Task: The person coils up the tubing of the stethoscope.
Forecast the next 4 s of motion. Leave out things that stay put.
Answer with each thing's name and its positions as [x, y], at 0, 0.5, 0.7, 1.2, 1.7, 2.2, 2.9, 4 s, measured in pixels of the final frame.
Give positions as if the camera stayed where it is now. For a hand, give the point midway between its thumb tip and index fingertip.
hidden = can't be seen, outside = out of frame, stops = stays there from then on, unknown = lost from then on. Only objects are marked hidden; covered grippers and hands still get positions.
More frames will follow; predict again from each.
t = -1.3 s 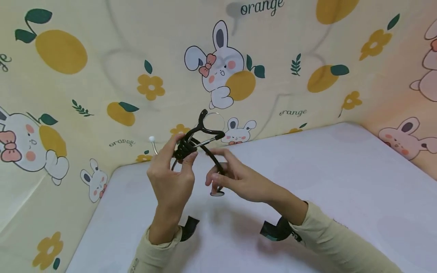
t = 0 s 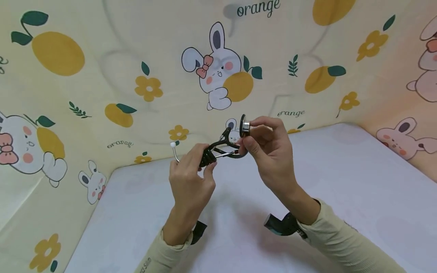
black stethoscope: [216, 150] [206, 146] [207, 147] [214, 147] [214, 148] [217, 148] [220, 149] [214, 150]
left hand: [215, 152] [206, 147] [207, 147] [210, 149] [213, 150] [215, 151] [218, 152] [211, 151]
right hand: [248, 133] [231, 145] [228, 147] [226, 151] [226, 150] [236, 145] [234, 142] [231, 147]

